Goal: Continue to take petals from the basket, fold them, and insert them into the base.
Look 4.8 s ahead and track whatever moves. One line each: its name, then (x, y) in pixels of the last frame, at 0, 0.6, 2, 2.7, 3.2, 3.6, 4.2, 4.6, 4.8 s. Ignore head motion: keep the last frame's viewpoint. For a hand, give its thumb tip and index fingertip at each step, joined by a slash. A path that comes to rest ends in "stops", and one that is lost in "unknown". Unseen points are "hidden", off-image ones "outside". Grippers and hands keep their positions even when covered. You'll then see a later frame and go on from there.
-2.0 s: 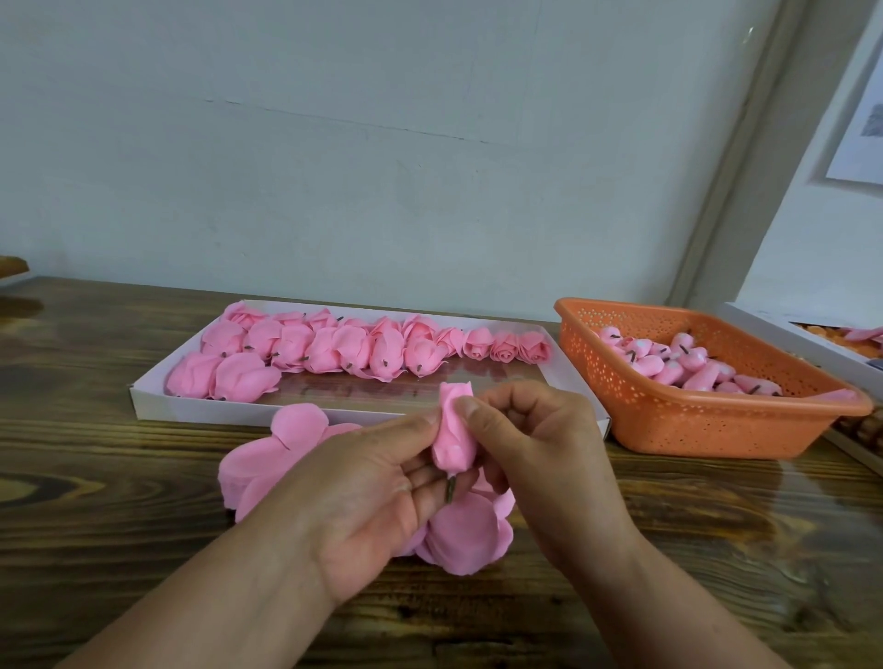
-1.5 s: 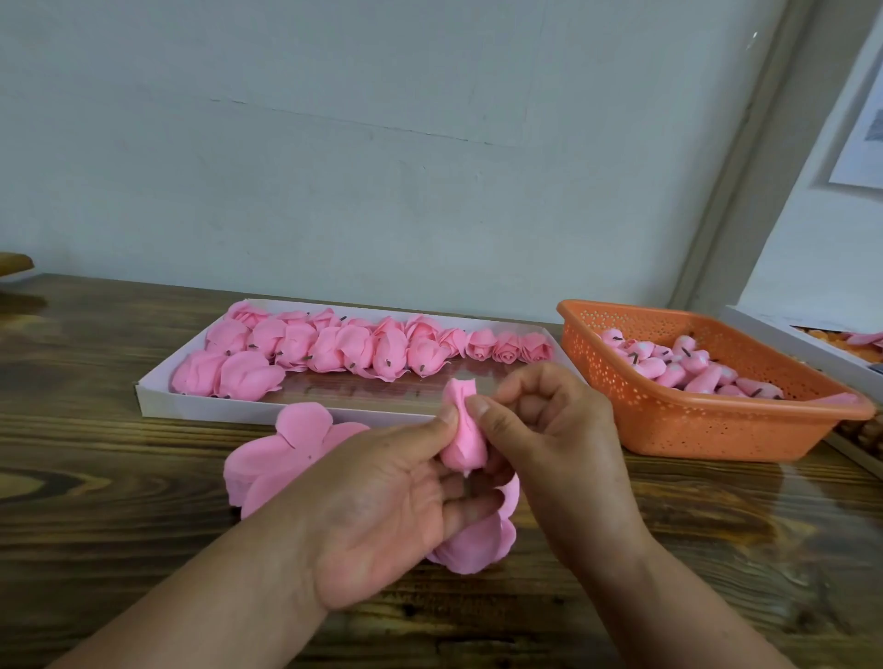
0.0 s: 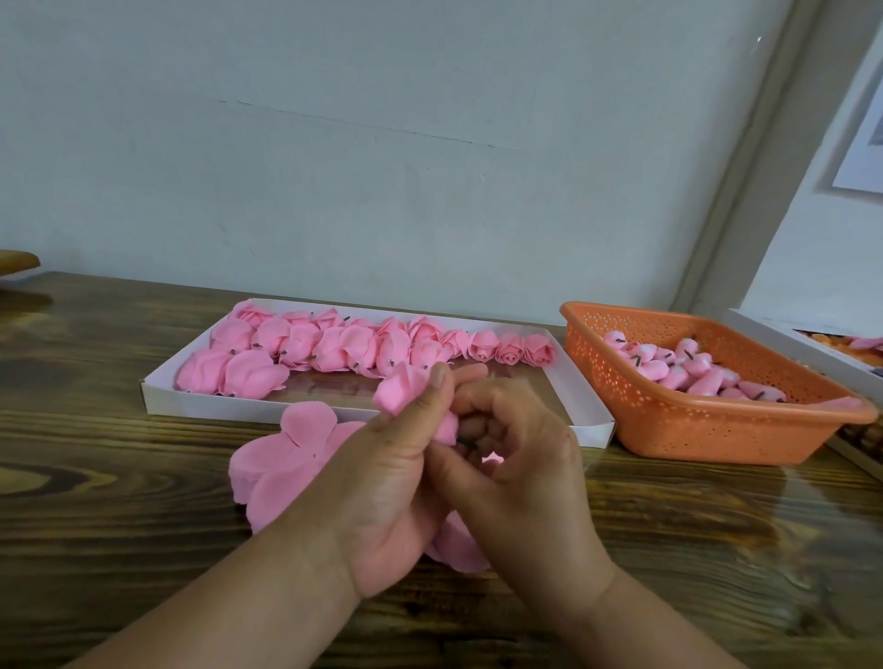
pink rose bud with stem: (418, 404) (411, 398) (503, 368) (544, 372) (537, 379) (550, 363) (510, 380) stops
pink five-lobed petal sheet: (455, 541) (455, 541) (455, 541) (449, 480) (451, 474) (448, 443) (467, 431) (480, 419) (479, 415)
left hand: (451, 372)/(500, 373) (475, 394)/(497, 428) (536, 420)/(516, 403) (454, 439)/(457, 423) (433, 435)/(437, 439) (447, 377)/(451, 375) (487, 364)/(485, 401) (476, 404)/(480, 391) (458, 379)/(471, 391)
right hand: (422, 434)/(436, 416) (436, 440)/(438, 429) (493, 370)/(506, 359) (552, 363)/(555, 364) (544, 369)/(546, 368) (558, 351)/(562, 353) (516, 371)/(525, 368) (517, 369)/(529, 369) (513, 372)/(518, 370)

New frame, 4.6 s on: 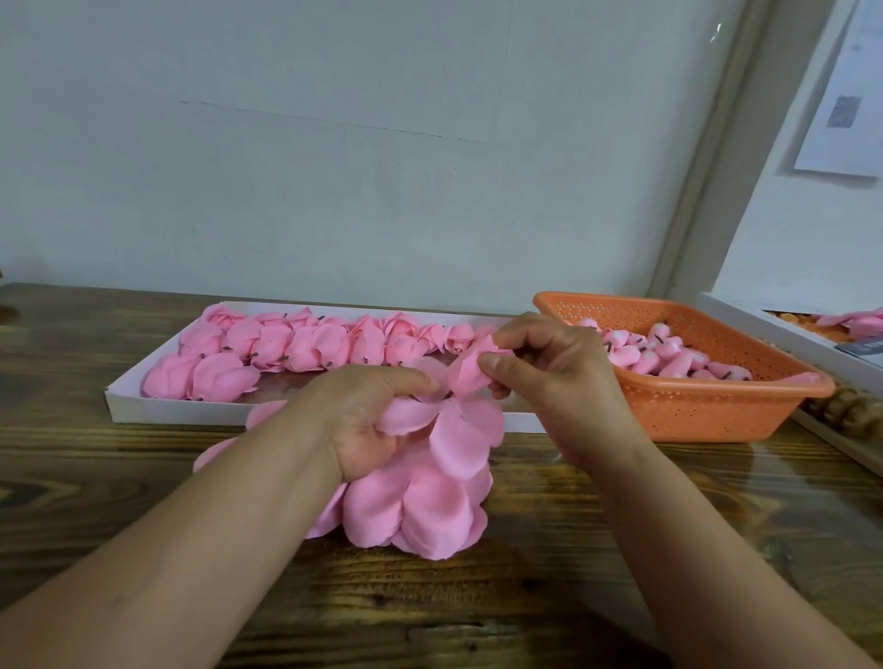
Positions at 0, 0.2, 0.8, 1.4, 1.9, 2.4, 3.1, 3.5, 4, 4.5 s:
pink rose bud with stem: (475, 368) (472, 370) (466, 369) (443, 398) (443, 398) (446, 400) (448, 388) (450, 389) (447, 398) (463, 377)
pink five-lobed petal sheet: (446, 411) (446, 407) (429, 412) (426, 428) (429, 433) (435, 438) (438, 431) (437, 432) (431, 432) (438, 402)
left hand: (442, 396)/(447, 383) (424, 372)/(438, 384) (406, 360)/(422, 367) (418, 359)/(439, 379) (412, 339)/(440, 348) (424, 383)/(433, 413) (464, 394)/(453, 374) (468, 399)/(474, 386) (448, 405)/(453, 386) (429, 406)/(430, 397)
right hand: (479, 359)/(488, 358) (476, 362)/(478, 360) (473, 364)/(473, 359) (443, 399)/(439, 390) (447, 393)/(447, 391) (448, 395)/(447, 388) (453, 383)/(453, 381) (454, 382)/(455, 376) (455, 398)/(454, 390) (479, 374)/(484, 374)

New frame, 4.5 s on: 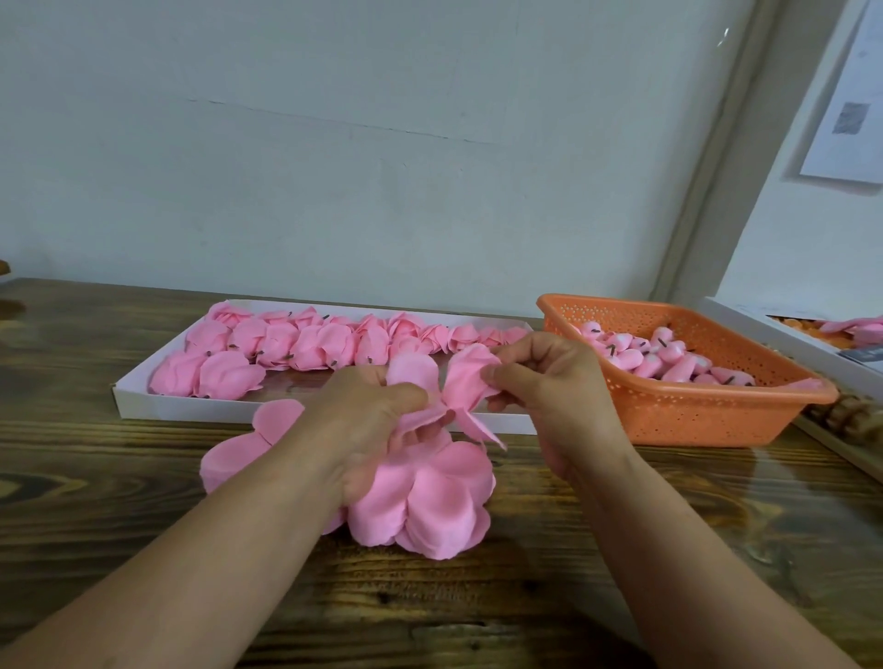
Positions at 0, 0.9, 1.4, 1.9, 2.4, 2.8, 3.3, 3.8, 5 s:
pink rose bud with stem: (469, 378) (450, 418) (459, 408) (457, 415) (457, 414) (480, 389) (473, 387) (458, 395) (460, 411)
pink five-lobed petal sheet: (444, 403) (450, 450) (455, 447) (451, 451) (447, 455) (466, 417) (466, 407) (441, 419) (451, 447)
left hand: (435, 406)/(436, 398) (441, 362)/(439, 425) (447, 399)/(458, 409) (460, 412)/(464, 419) (460, 416)/(461, 432) (452, 373)/(456, 386) (464, 404)/(475, 407) (422, 381)/(420, 401) (444, 398)/(459, 393)
right hand: (484, 376)/(490, 376) (461, 402)/(463, 400) (470, 398)/(473, 392) (466, 400)/(448, 378) (460, 423)/(445, 387) (490, 377)/(491, 374) (486, 370)/(482, 366) (472, 376)/(462, 376) (465, 390)/(462, 392)

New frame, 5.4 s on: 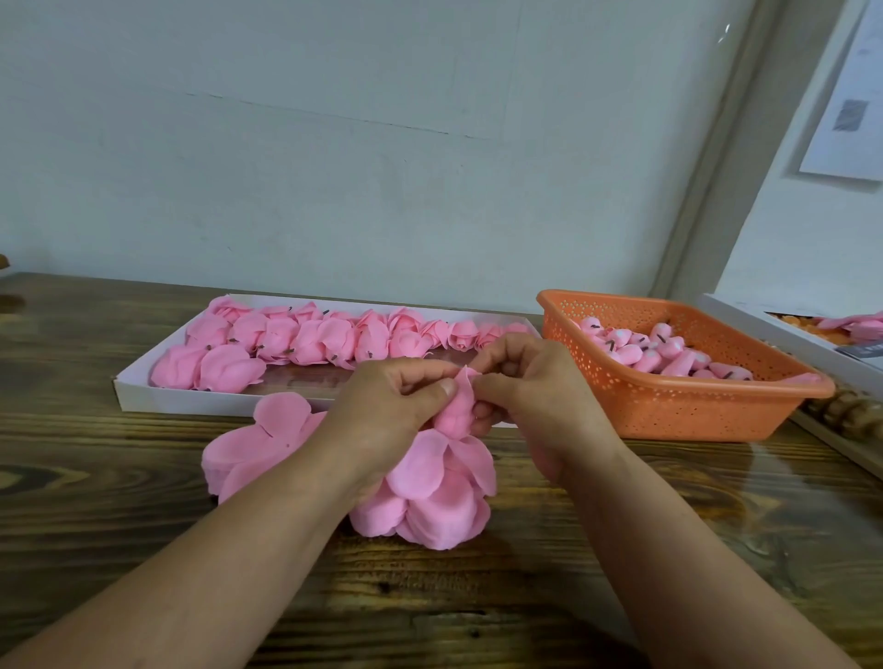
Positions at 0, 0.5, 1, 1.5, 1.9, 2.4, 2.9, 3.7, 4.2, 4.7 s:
pink rose bud with stem: (459, 404) (453, 410) (474, 390) (474, 382) (462, 381) (466, 386) (464, 402) (451, 369) (465, 375) (461, 379)
pink five-lobed petal sheet: (448, 440) (446, 444) (470, 416) (480, 403) (460, 402) (464, 406) (465, 422) (452, 377) (468, 374) (461, 379)
left hand: (455, 387)/(476, 367) (454, 387)/(459, 379) (464, 432)/(487, 385) (478, 422)/(479, 375) (447, 368)/(433, 360) (464, 381)/(475, 358) (470, 391)/(494, 393) (450, 361)/(473, 369) (471, 379)/(494, 376) (468, 356)/(484, 369)
right hand: (466, 383)/(470, 379) (455, 391)/(454, 389) (487, 374)/(489, 373) (492, 374)/(491, 376) (470, 380)/(475, 380) (471, 376)/(474, 376) (462, 377)/(471, 379) (453, 419)/(445, 387) (462, 391)/(463, 374) (455, 383)/(468, 381)

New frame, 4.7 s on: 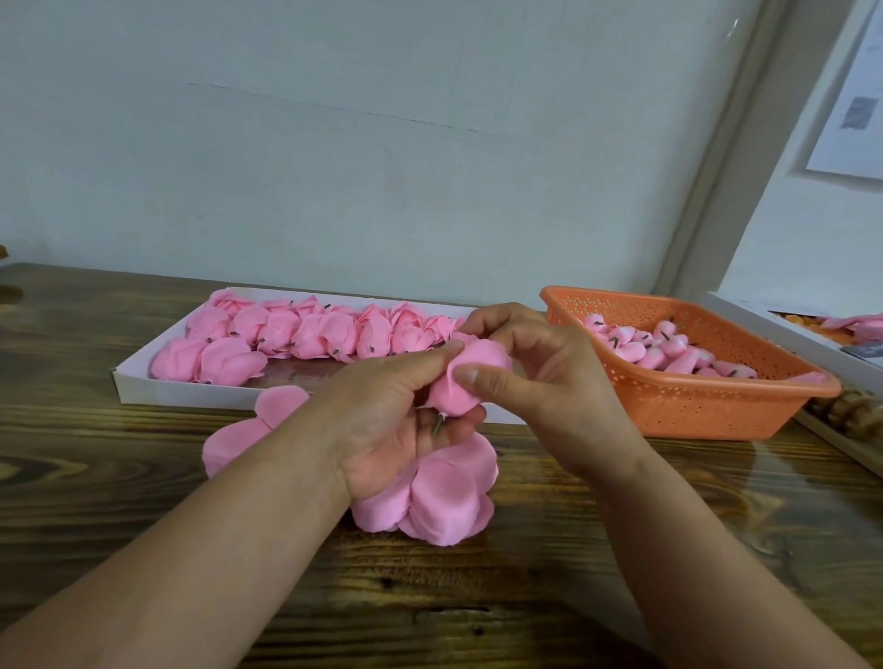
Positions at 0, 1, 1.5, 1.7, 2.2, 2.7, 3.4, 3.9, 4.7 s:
pink rose bud with stem: (466, 374) (470, 368) (450, 342) (456, 345) (466, 354) (466, 353) (446, 352) (456, 350) (458, 353)
pink five-lobed petal sheet: (466, 374) (470, 368) (450, 342) (456, 345) (466, 354) (466, 353) (446, 352) (456, 350) (458, 353)
left hand: (474, 350)/(490, 364) (473, 349)/(500, 368) (443, 325)/(481, 333) (449, 326)/(483, 335) (455, 335)/(487, 357) (456, 335)/(488, 351) (436, 331)/(469, 359) (444, 329)/(477, 339) (449, 339)/(477, 343)
right hand: (460, 378)/(474, 376) (461, 363)/(474, 374) (499, 344)/(491, 328) (455, 370)/(466, 311) (479, 346)/(494, 361) (490, 327)/(487, 346) (453, 357)/(466, 352) (481, 333)/(485, 342) (479, 342)/(466, 355)

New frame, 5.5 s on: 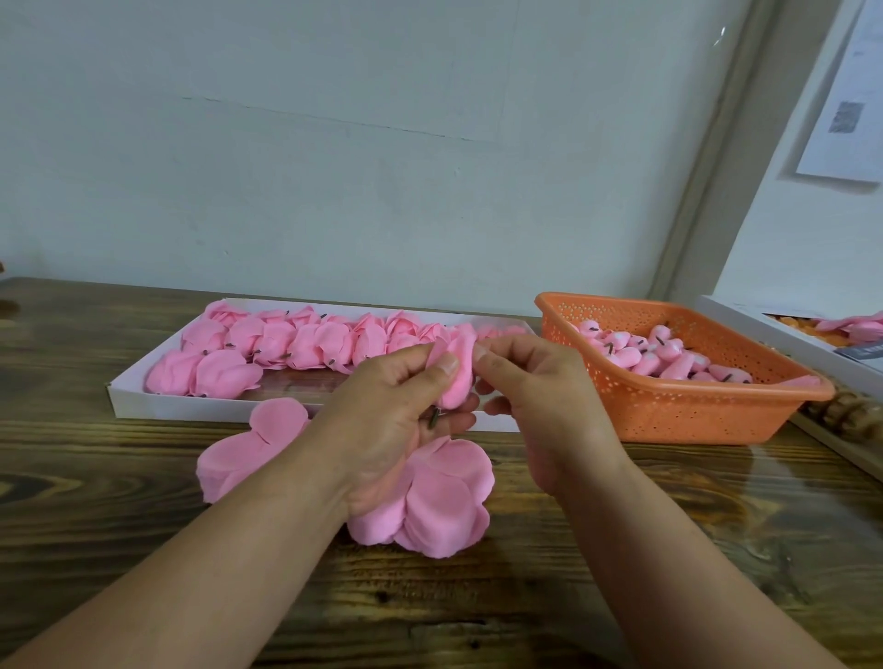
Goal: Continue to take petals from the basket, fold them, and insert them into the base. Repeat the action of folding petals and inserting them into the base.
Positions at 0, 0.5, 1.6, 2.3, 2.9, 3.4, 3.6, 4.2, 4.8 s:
pink rose bud with stem: (453, 366) (447, 369) (430, 424) (411, 396) (318, 283) hidden hidden hidden hidden
pink five-lobed petal sheet: (453, 366) (447, 369) (430, 424) (411, 396) (318, 283) hidden hidden hidden hidden
left hand: (459, 358)/(489, 363) (450, 359)/(477, 359) (477, 395)/(481, 434) (427, 324)/(460, 350) (354, 253)/(378, 305) (282, 366)/(280, 358) (289, 375)/(281, 373) (290, 377)/(287, 361) (314, 376)/(289, 357)
right hand: (465, 352)/(461, 370) (471, 361)/(461, 383) (429, 392)/(431, 395) (398, 400)/(403, 396) (451, 359)/(475, 322) (474, 355)/(500, 318) (483, 352)/(506, 319) (496, 348)/(505, 326) (688, 375)/(694, 381)

